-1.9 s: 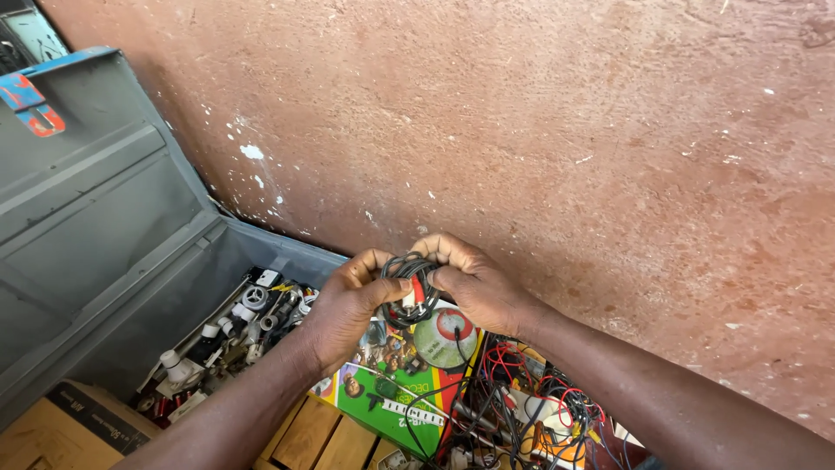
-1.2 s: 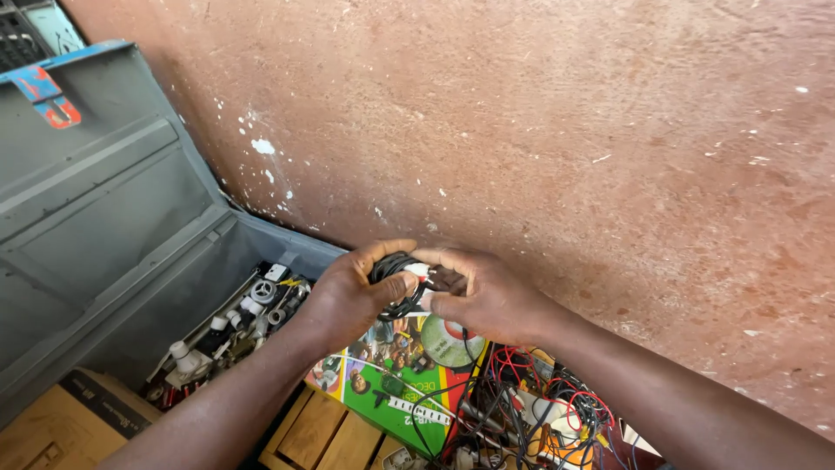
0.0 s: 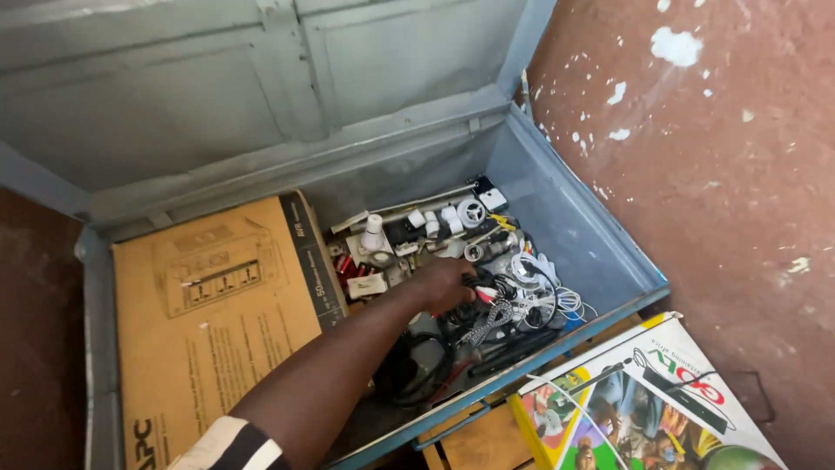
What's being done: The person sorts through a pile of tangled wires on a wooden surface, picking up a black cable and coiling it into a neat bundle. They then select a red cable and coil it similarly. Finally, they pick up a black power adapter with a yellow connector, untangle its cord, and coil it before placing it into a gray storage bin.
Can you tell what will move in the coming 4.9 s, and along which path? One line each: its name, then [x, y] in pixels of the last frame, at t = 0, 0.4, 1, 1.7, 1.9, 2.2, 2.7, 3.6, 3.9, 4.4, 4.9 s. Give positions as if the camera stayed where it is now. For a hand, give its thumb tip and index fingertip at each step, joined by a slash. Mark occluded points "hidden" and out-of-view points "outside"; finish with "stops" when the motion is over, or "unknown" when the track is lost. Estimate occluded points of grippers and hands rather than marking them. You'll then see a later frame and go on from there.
left hand: [475, 296]/[473, 275] [460, 325]/[472, 303] [683, 379]/[669, 318] outside outside outside unknown

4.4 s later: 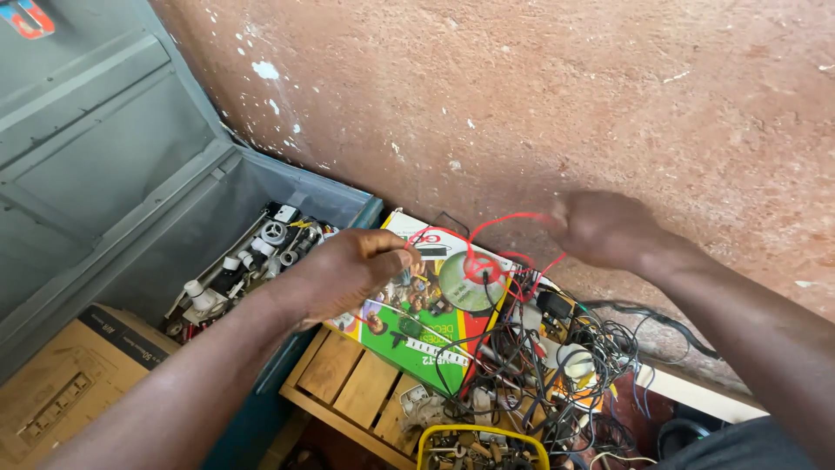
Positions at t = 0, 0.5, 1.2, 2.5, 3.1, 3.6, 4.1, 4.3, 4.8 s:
red audio cable: [480, 240] [492, 259] [421, 227] [456, 253] [435, 242] [391, 209] [375, 220] [383, 223] [459, 248]
left hand: [406, 253]/[419, 255] [423, 240]/[441, 251] [409, 209]/[422, 194] [435, 254]/[456, 273] [424, 240]/[438, 247] [364, 198]/[385, 206] [375, 200]/[379, 191] [380, 204]/[388, 189] [443, 260]/[463, 261]
right hand: [538, 219]/[560, 226] [471, 225]/[456, 232] [454, 263]/[452, 277] [464, 244]/[467, 237] [477, 246]/[464, 246] [508, 218]/[493, 211] [416, 384]/[460, 369] [420, 413]/[440, 398] [502, 175]/[503, 178]

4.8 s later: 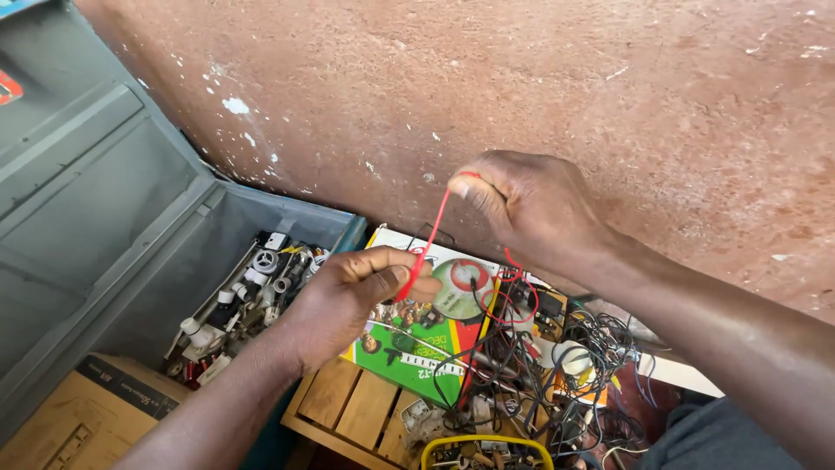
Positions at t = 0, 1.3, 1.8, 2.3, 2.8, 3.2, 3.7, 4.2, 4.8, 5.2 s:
red audio cable: [419, 261] [395, 245] [385, 237] [404, 260] [404, 252] [394, 255] [404, 262] [397, 257] [399, 255] [388, 239]
left hand: [409, 273]/[431, 272] [394, 247]/[418, 230] [384, 244]/[399, 233] [405, 281]/[421, 270] [400, 246]/[408, 232] [388, 234]/[393, 224] [400, 247]/[405, 236] [394, 239]/[399, 231] [394, 239]/[399, 229] [387, 229]/[390, 222]
right hand: [453, 185]/[457, 187] [421, 228]/[423, 249] [392, 292]/[411, 294] [419, 268]/[416, 263] [417, 240]/[417, 248] [465, 254]/[457, 255] [423, 247]/[407, 229] [423, 239]/[417, 224] [428, 240]/[416, 236] [399, 257]/[375, 236]

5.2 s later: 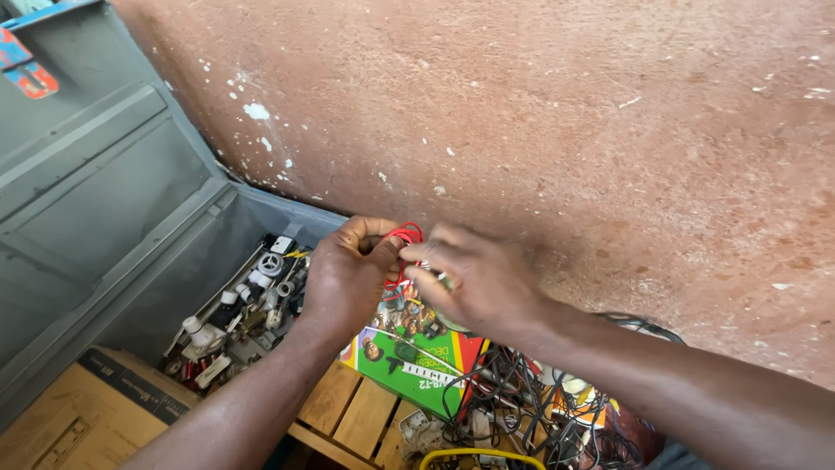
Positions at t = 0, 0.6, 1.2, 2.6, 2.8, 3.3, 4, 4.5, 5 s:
red audio cable: [403, 251] [400, 270] [366, 252] [405, 224] [410, 228] [415, 231] [404, 232] [399, 237] [400, 245]
left hand: [402, 241]/[405, 234] [404, 251]/[411, 245] [354, 231]/[364, 229] [393, 205]/[394, 195] [395, 212]/[399, 200] [401, 229]/[415, 239] [399, 214]/[401, 208] [407, 231]/[410, 215] [400, 229]/[413, 215]
right hand: [414, 268]/[392, 247] [412, 269]/[421, 268] [433, 305]/[418, 284] [410, 264]/[427, 259] [413, 267]/[429, 259] [430, 254]/[429, 240] [417, 271]/[413, 257] [415, 240]/[410, 234] [412, 241]/[408, 232]

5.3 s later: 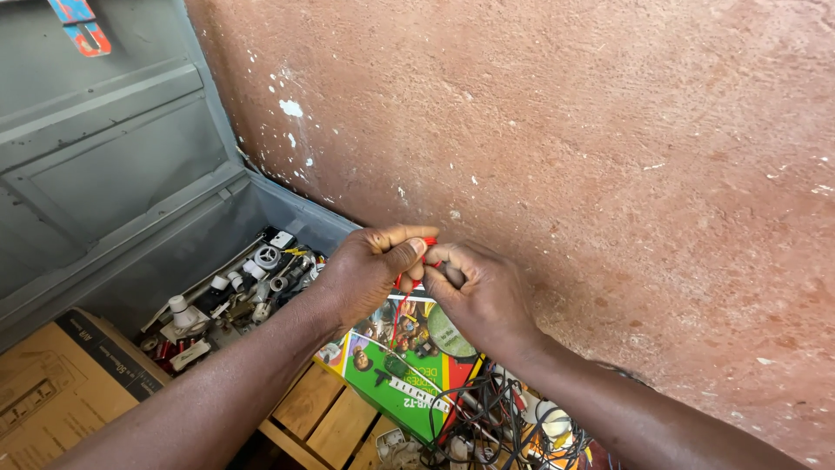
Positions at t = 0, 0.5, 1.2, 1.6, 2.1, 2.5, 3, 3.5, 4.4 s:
red audio cable: [420, 264] [430, 268] [413, 255] [422, 268] [427, 265] [418, 264] [415, 269] [414, 264] [423, 245]
left hand: [420, 246]/[436, 232] [419, 259]/[446, 242] [398, 241]/[417, 235] [425, 256]/[439, 248] [427, 252]/[444, 243] [411, 250]/[428, 241] [409, 258]/[426, 251] [405, 251]/[416, 245] [416, 229]/[428, 215]
right hand: [421, 265]/[424, 259] [449, 268]/[445, 259] [492, 247]/[470, 271] [484, 237]/[470, 240] [453, 245]/[447, 228] [472, 245]/[490, 209] [430, 276]/[427, 279] [470, 261]/[467, 258] [445, 264]/[431, 256]

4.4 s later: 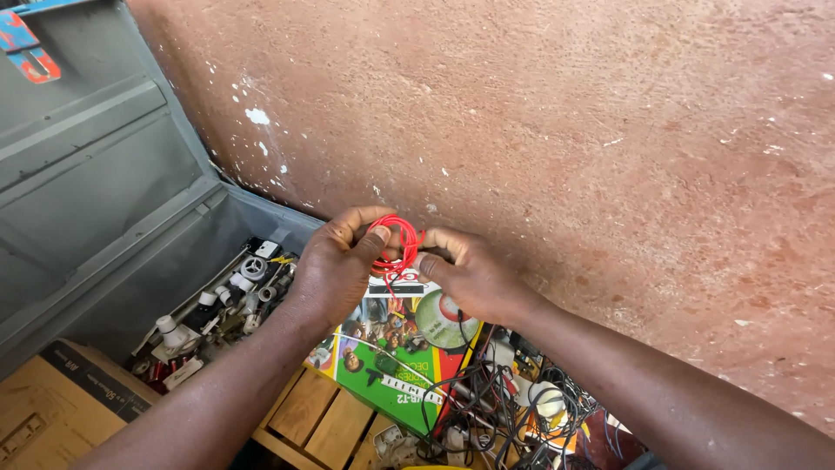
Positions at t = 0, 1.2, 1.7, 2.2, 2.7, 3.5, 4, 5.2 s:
red audio cable: [394, 244] [397, 253] [379, 258] [383, 265] [419, 290] [417, 288] [412, 273] [408, 269]
left hand: [386, 228]/[397, 213] [392, 240]/[405, 230] [377, 238]/[385, 237] [387, 249]/[397, 243] [415, 276]/[440, 262] [413, 278]/[436, 249] [402, 267]/[403, 237] [389, 267]/[394, 258]
right hand: [418, 260]/[403, 253] [405, 265]/[400, 255] [393, 337]/[385, 333] [381, 316]/[346, 303] [429, 230]/[424, 242] [417, 235]/[417, 227] [420, 256]/[414, 235] [421, 239]/[411, 268]

